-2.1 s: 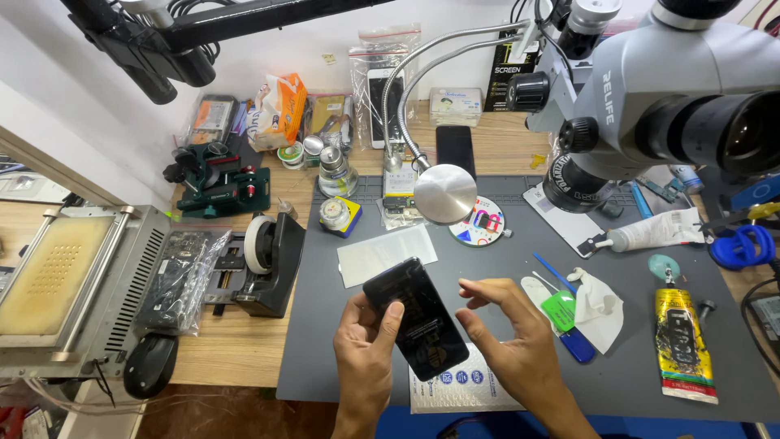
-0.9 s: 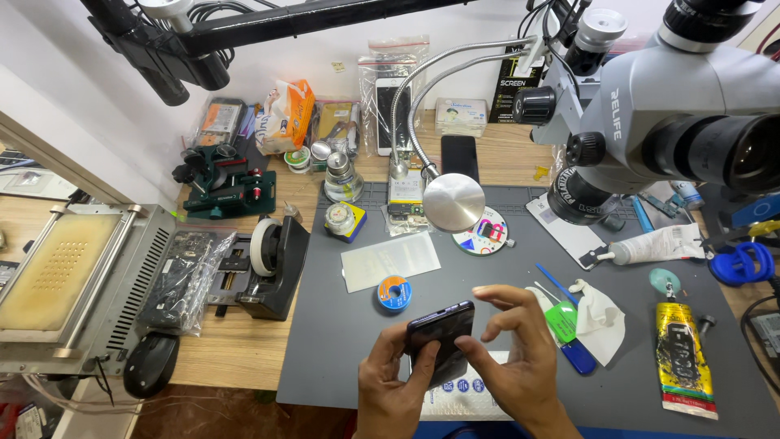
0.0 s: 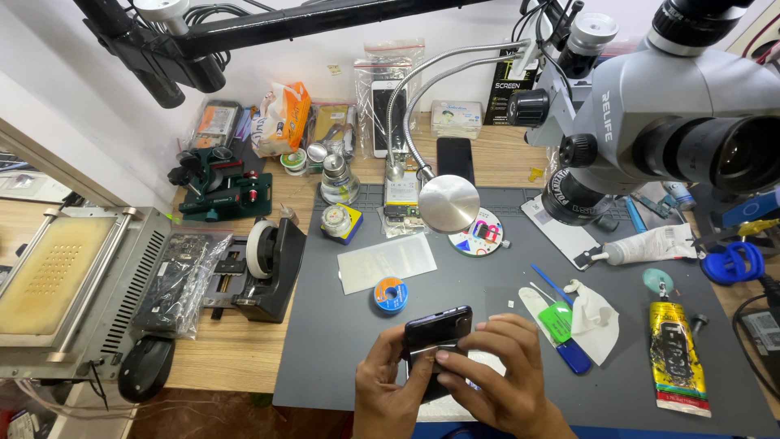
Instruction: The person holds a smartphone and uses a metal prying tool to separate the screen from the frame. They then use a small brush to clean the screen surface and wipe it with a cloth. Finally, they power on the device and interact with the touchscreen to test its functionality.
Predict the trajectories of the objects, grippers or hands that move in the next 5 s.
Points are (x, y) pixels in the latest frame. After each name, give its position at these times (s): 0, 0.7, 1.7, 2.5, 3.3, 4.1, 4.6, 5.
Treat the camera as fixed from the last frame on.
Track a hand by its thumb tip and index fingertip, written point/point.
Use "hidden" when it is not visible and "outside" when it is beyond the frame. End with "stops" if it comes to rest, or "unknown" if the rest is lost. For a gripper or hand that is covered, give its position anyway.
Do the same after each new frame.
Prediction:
smartphone with black screen and purple back: (436, 349) (439, 350) (436, 360) (438, 367) (428, 374) (417, 379) (301, 365) (186, 385)
left hand: (435, 358)/(427, 337) (435, 356)/(430, 334) (430, 355)/(435, 336) (437, 371)/(435, 361) (421, 346)/(432, 326) (417, 355)/(421, 338) (284, 351)/(279, 325) (154, 382)/(153, 366)
right hand: (447, 383)/(445, 363) (465, 360)/(468, 351) (451, 355)/(455, 347) (471, 362)/(466, 348) (439, 336)/(442, 342) (433, 350)/(434, 323) (377, 328)/(370, 313) (254, 293)/(262, 299)

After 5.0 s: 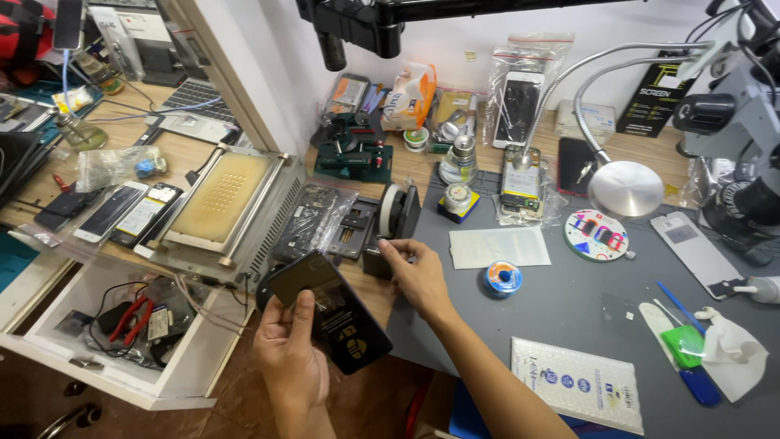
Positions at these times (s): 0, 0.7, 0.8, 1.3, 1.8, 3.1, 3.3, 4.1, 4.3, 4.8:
smartphone with black screen and purple back: (327, 312) (315, 354) (312, 364) (400, 361) (486, 356) (532, 365) (533, 365) (530, 368) stops
left hand: (306, 302)/(302, 290) (287, 328)/(296, 301) (292, 313)/(291, 316) (386, 334)/(399, 310) (491, 344)/(488, 331) (532, 353)/(525, 336) (535, 354)/(528, 335) (534, 355)/(527, 334) (534, 354)/(528, 335) (533, 358)/(530, 341)
right hand: (384, 249)/(384, 257) (377, 266)/(377, 275) (376, 267)/(377, 275) (415, 278)/(415, 278) (561, 338)/(556, 344) (575, 340)/(582, 332) (578, 340)/(584, 332) (574, 340)/(580, 333) stops

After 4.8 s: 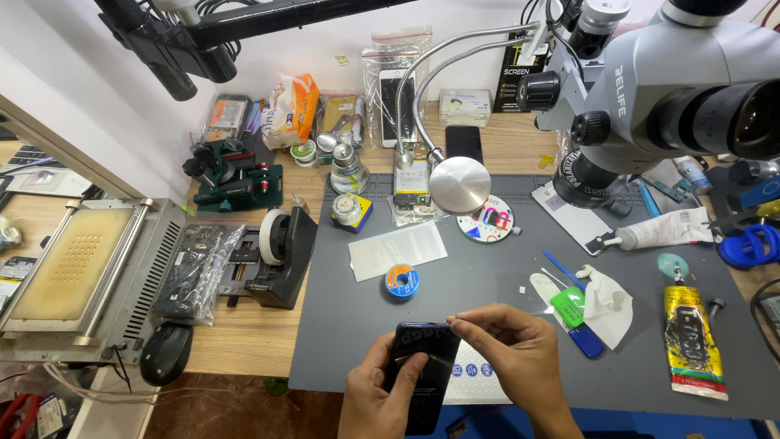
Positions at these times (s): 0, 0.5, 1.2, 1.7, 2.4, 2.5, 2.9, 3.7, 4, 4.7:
smartphone with black screen and purple back: (422, 374) (422, 379) (431, 372) (430, 379) (453, 359) (454, 358) (453, 342) (453, 357) (440, 351) (218, 375)
left hand: (423, 361)/(424, 341) (424, 377)/(422, 354) (430, 385)/(430, 368) (425, 370)/(428, 347) (448, 338)/(467, 327) (450, 337)/(470, 325) (448, 336)/(449, 316) (454, 344)/(457, 324) (446, 352)/(446, 329) (187, 372)/(189, 358)
right hand: (457, 334)/(461, 328) (460, 341)/(466, 342) (464, 360)/(456, 352) (487, 337)/(456, 327) (474, 332)/(468, 322) (475, 331)/(467, 321) (478, 327)/(471, 294) (460, 322)/(458, 318) (448, 330)/(456, 329) (266, 283)/(274, 285)

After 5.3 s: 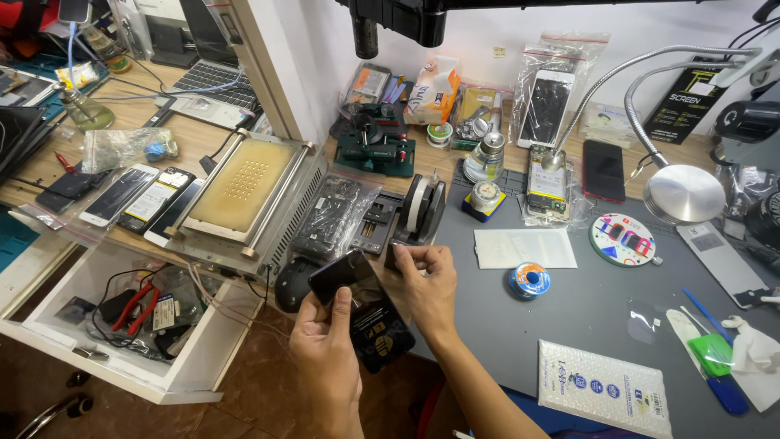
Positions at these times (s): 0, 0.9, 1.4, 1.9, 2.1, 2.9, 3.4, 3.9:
smartphone with black screen and purple back: (361, 311) (502, 360) (563, 363) (582, 356) (590, 355) (590, 354) (573, 341) (589, 337)
left hand: (344, 298)/(342, 285) (509, 353)/(502, 331) (568, 363)/(559, 339) (581, 367)/(578, 346) (594, 371)/(593, 351) (596, 369)/(609, 352) (566, 320)/(556, 306) (603, 329)/(566, 283)
right hand: (401, 257)/(399, 264) (551, 332)/(548, 338) (586, 344)/(586, 346) (603, 340)/(602, 338) (618, 342)/(608, 347) (637, 378)/(632, 366) (621, 359)/(596, 312) (622, 343)/(598, 329)

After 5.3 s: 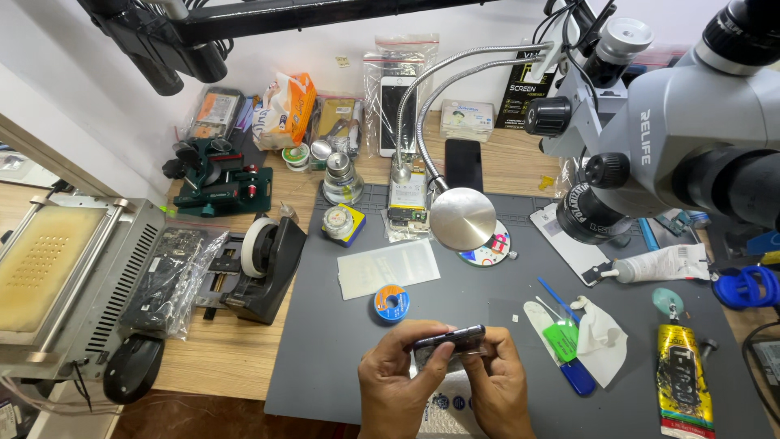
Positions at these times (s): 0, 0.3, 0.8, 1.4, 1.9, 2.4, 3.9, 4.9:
smartphone with black screen and purple back: (447, 349) (446, 350) (445, 359) (419, 335) (417, 346) (434, 380) (438, 381) (458, 370)
left hand: (452, 352)/(448, 340) (449, 353)/(445, 341) (415, 324)/(420, 294) (424, 358)/(421, 319) (319, 355)/(404, 346) (435, 372)/(441, 346) (436, 380)/(440, 354) (431, 383)/(447, 358)
right hand: (469, 358)/(468, 345) (468, 359)/(467, 345) (463, 341)/(458, 346) (461, 335)/(476, 288) (478, 320)/(463, 318) (463, 339)/(460, 331) (477, 331)/(466, 333) (483, 369)/(480, 357)

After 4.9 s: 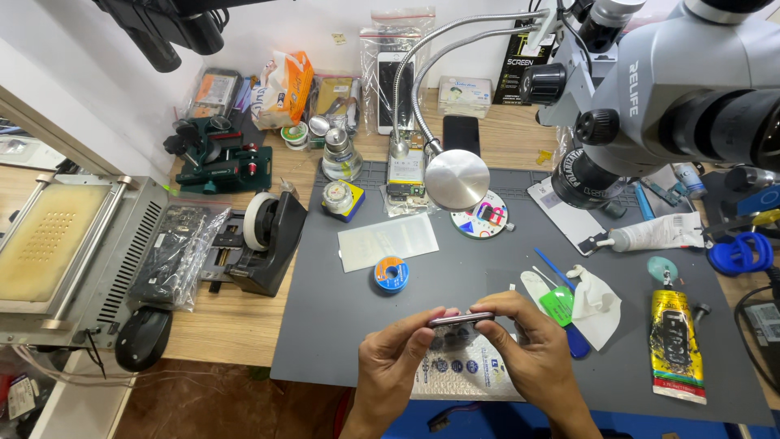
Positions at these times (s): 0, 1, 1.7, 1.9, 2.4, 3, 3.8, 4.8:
smartphone with black screen and purple back: (457, 329) (450, 345) (443, 360) (444, 356) (416, 343) (369, 346) (305, 334) (309, 328)
white cleaning cloth: (595, 306) (595, 306) (595, 306) (595, 306) (588, 289) (525, 297) (351, 145) (347, 140)
left hand: (431, 339)/(446, 318) (455, 346)/(434, 295) (450, 346)/(452, 322) (449, 343)/(449, 318) (410, 321)/(416, 303) (358, 313)/(379, 303) (284, 312)/(297, 294) (285, 308)/(293, 289)
right hand: (481, 329)/(478, 318) (481, 320)/(473, 310) (461, 327)/(455, 310) (454, 327)/(454, 294) (576, 279)/(594, 270) (513, 278)/(506, 269) (348, 151)/(350, 143) (343, 158)/(352, 140)

